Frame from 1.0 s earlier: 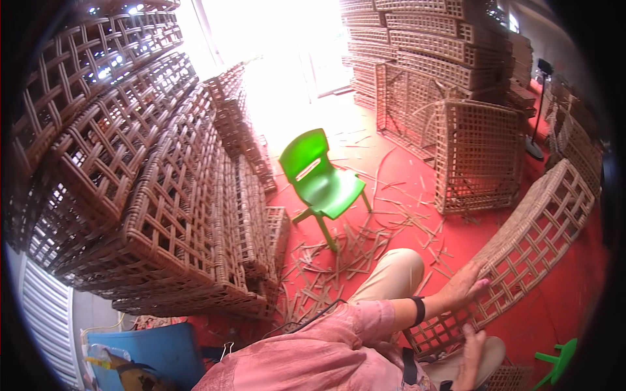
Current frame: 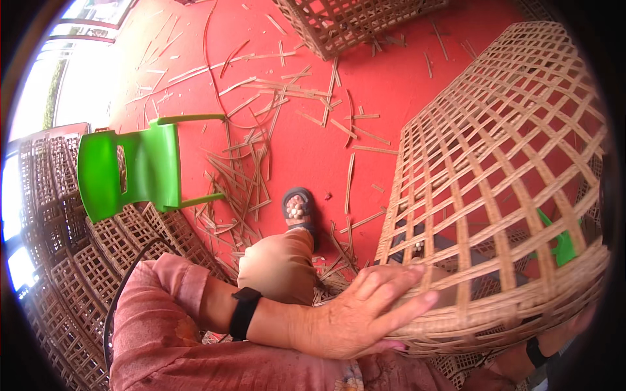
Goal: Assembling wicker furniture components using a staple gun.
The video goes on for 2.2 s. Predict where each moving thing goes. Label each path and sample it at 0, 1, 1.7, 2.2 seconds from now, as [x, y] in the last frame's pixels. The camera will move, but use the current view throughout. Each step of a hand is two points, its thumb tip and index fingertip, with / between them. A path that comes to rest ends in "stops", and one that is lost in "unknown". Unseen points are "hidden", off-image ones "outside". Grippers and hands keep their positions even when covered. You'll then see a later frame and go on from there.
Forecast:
shallow woven wicker basket: [499, 195] [96, 185] hidden hidden
left hand: [400, 345]/[431, 290] outside/[336, 377] [86, 358]/[88, 319] unknown

